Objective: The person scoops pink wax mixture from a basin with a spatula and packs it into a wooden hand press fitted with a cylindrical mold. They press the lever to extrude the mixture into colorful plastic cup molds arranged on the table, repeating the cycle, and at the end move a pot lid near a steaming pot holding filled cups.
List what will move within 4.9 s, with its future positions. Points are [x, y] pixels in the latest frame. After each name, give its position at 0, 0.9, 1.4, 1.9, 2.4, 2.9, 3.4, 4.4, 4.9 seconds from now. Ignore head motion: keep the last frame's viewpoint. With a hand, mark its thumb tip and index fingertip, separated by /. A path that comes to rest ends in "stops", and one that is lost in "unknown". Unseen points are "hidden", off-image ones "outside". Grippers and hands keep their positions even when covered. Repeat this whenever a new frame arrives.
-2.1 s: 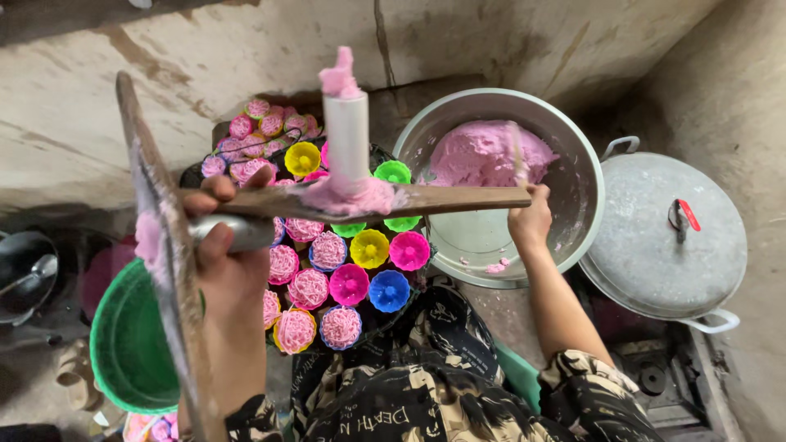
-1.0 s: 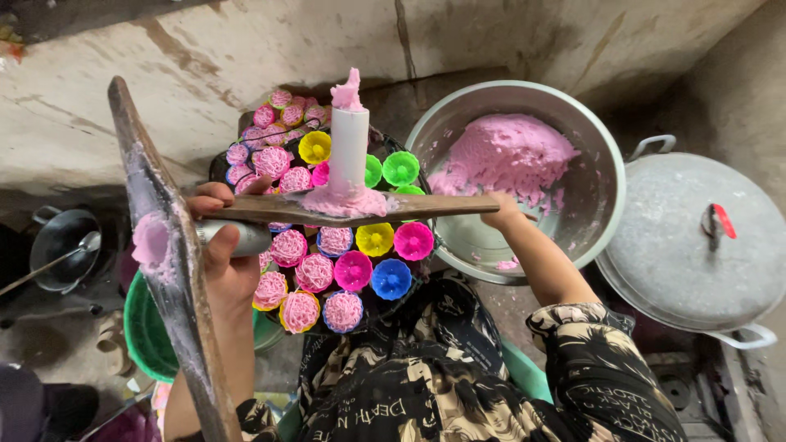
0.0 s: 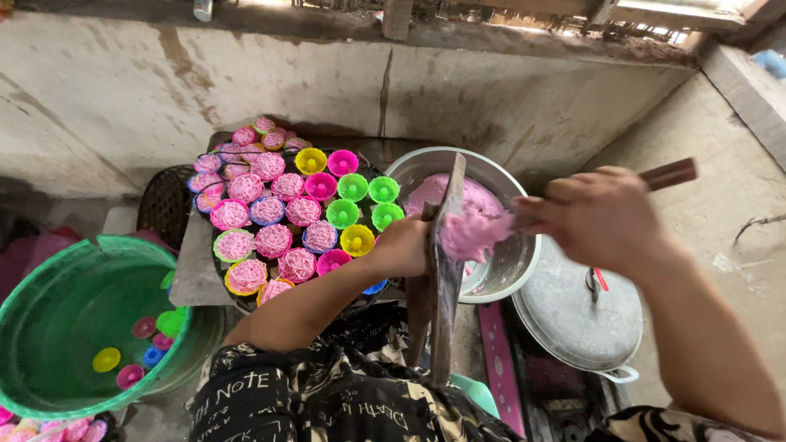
wooden press bar with metal cylinder: [447, 239] [451, 231] [416, 191] [430, 204] [428, 211] [389, 189] [361, 204] [400, 256] [413, 255]
wooden press bar with white plunger: [418, 295] [426, 282] [447, 244] [452, 259] [442, 266] [426, 253] [446, 273] [472, 256] [460, 257]
wooden spatula: [571, 205] [551, 218] [525, 214] [519, 243] [500, 239] [521, 224] hidden hidden hidden
left hand: [440, 255]/[439, 237] [444, 240]/[436, 225] [425, 201]/[423, 183] [437, 214]/[430, 203] [431, 213]/[426, 200] [416, 192]/[418, 187] [385, 221]/[400, 203] [385, 271]/[385, 259] [410, 271]/[413, 247]
right hand: [532, 227]/[524, 205] [504, 224]/[501, 219] [532, 228]/[531, 218] [517, 252]/[527, 237] [498, 250]/[507, 239] [529, 246]/[532, 238] [492, 259]/[436, 298] [445, 299]/[487, 201] [435, 303]/[472, 214]

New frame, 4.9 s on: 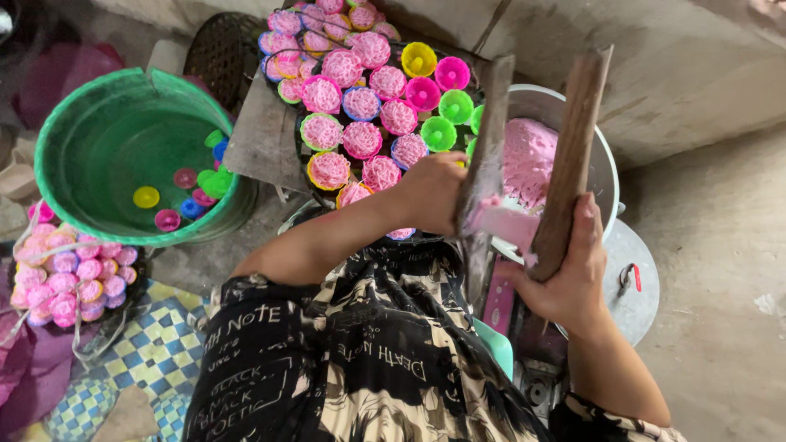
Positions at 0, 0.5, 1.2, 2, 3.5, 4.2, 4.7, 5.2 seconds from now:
wooden press bar with metal cylinder: [481, 206] [487, 182] [471, 187] [466, 184] [421, 165] [464, 160] [506, 204] [476, 198]
wooden press bar with white plunger: [549, 233] [590, 185] [525, 172] [504, 168] [455, 146] [505, 143] [541, 191] [508, 187]
left hand: [472, 221]/[484, 199] [486, 151]/[547, 71] [401, 15]/[454, 20] [393, 17]/[432, 37] outside outside [432, 36]/[489, 33] [405, 35]/[452, 41]
right hand: [496, 264]/[592, 197] [614, 280]/[497, 240] [581, 229]/[520, 231] [556, 235]/[528, 236] [510, 193]/[491, 219] [574, 207]/[527, 233] [600, 231]/[562, 267] [559, 224]/[544, 259]

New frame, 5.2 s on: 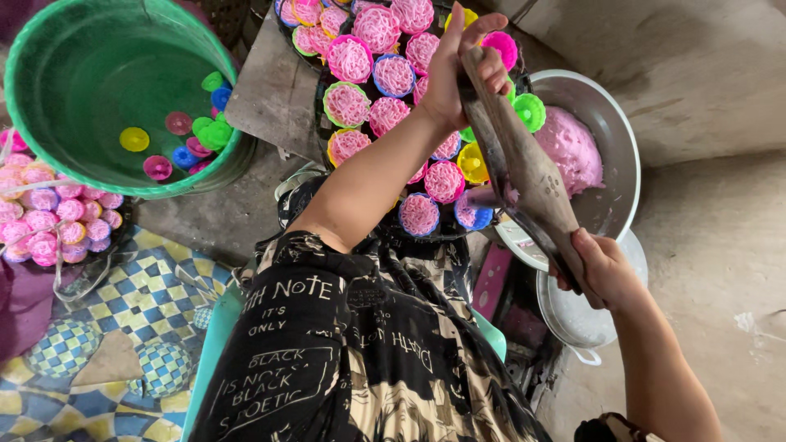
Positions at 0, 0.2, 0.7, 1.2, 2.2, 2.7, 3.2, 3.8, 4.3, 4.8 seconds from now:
wooden press bar with metal cylinder: [501, 194] [509, 199] [501, 203] [479, 201] [522, 246] [421, 147] [150, 42] [175, 57] [221, 45] [235, 27]
wooden press bar with white plunger: [537, 188] [543, 197] [533, 198] [506, 197] [609, 296] [672, 274] [358, 92] [333, 84] [364, 86] [377, 91]
wooden spatula: hidden hidden hidden hidden hidden [525, 214] [525, 214] [562, 211] [593, 191] [554, 180]
left hand: [454, 8]/[504, 22] [467, 25]/[513, 43] [455, 21]/[505, 47] [441, 6]/[501, 27] [506, 236]/[508, 218] [450, 171]/[453, 133] [230, 86]/[166, 50] [226, 57]/[211, 74] [268, 50]/[275, 68] [313, 66]/[295, 75]
right hand: [579, 229]/[556, 260] [588, 242]/[570, 270] [572, 252]/[557, 270] [535, 252]/[517, 261] [563, 263]/[586, 261] outside/[782, 274] [592, 145]/[595, 133] [532, 212]/[537, 215] [570, 183]/[570, 169] [533, 170]/[532, 158]

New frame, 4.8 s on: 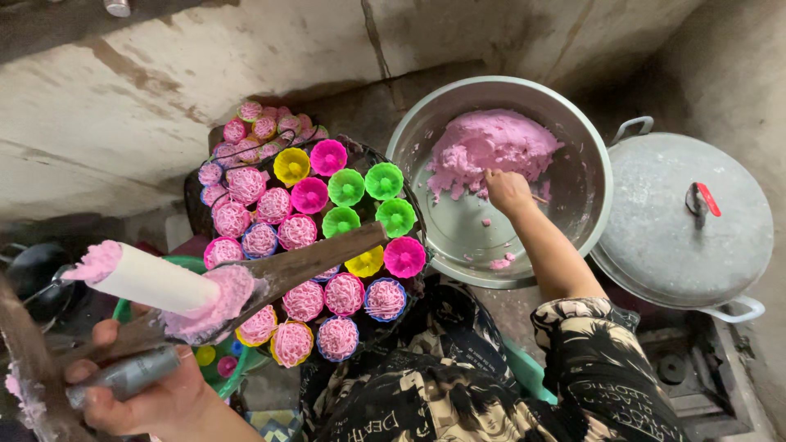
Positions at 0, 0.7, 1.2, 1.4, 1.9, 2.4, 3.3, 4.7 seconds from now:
wooden press bar with metal cylinder: [43, 387] [388, 284] [439, 280] [430, 265] [433, 274] [440, 267] [425, 244] [379, 263]
wooden press bar with white plunger: [215, 301] [426, 318] [432, 346] [428, 328] [437, 339] [452, 327] [476, 307] [434, 320]
wooden spatula: [501, 184] [555, 261] [490, 409] [514, 392] [559, 362] [486, 408] [520, 323] [548, 329]
left hand: [157, 325]/[97, 382] [401, 307]/[391, 270] [427, 294]/[421, 267] [417, 273]/[414, 252] [430, 287]/[422, 256] [436, 278]/[429, 258] [433, 252]/[424, 229] [398, 283]/[393, 245]
right hand: [491, 179]/[485, 167] [611, 255]/[583, 237] [463, 326]/[441, 305] [509, 320]/[472, 297] [603, 324]/[595, 288] [455, 344]/[433, 332] [534, 311]/[548, 292] [566, 331]/[572, 315]

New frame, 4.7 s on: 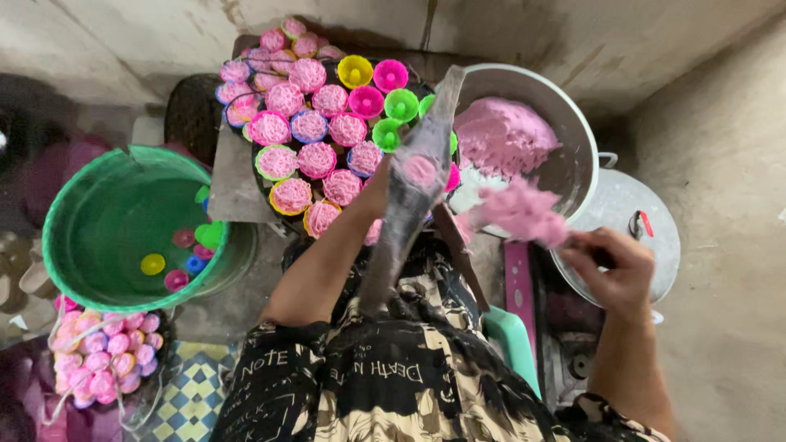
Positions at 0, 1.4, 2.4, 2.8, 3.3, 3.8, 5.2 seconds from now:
wooden press bar with metal cylinder: [418, 176] [475, 206] outside [3, 358] [40, 315] [20, 318] [48, 328]
wooden press bar with white plunger: [452, 236] [496, 125] [153, 230] [201, 237] [236, 224] [215, 226] [234, 235]
wooden spatula: [562, 238] [533, 223] hidden hidden [511, 204] stops
round tray of colorful cup molds: [354, 150] [354, 150] [363, 156] [370, 160] [369, 164] [369, 158] [375, 171]
left hand: [430, 196]/[434, 163] [480, 177]/[480, 146] [18, 328]/outside [68, 315]/[25, 293] [107, 290]/[74, 269] [90, 293]/[48, 275] [118, 305]/[84, 288]
right hand: [567, 252]/[575, 239] [534, 238]/[539, 231] [474, 158]/[465, 164] [473, 184]/[475, 192] [434, 257]/[430, 263] [486, 179]/[478, 185] [376, 207]/[380, 160]

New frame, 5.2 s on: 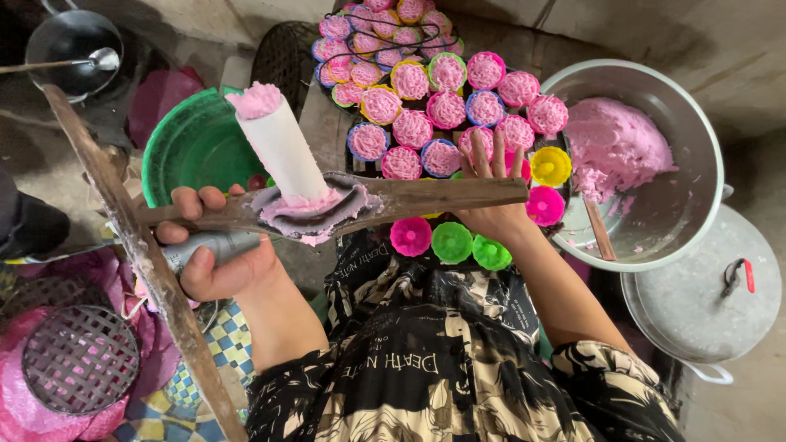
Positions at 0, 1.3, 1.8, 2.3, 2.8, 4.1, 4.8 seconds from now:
wooden press bar with metal cylinder: [147, 262] [392, 190] [434, 173] [469, 151] [487, 222] [472, 186] [480, 195]
wooden press bar with white plunger: [313, 205] [565, 166] [537, 190] [533, 150] [577, 162] [511, 168] [528, 175]
left hand: [204, 252]/[179, 231] [408, 208]/[421, 140] [438, 188]/[434, 155] [465, 174]/[471, 119] [427, 95]/outside [342, 35]/[392, 52] outside
right hand: [447, 196]/[464, 148] [587, 215]/[588, 101] [500, 245]/[557, 189] [549, 255]/[510, 168] [675, 243]/[541, 275] [576, 217]/[554, 220] [618, 234]/[552, 245]

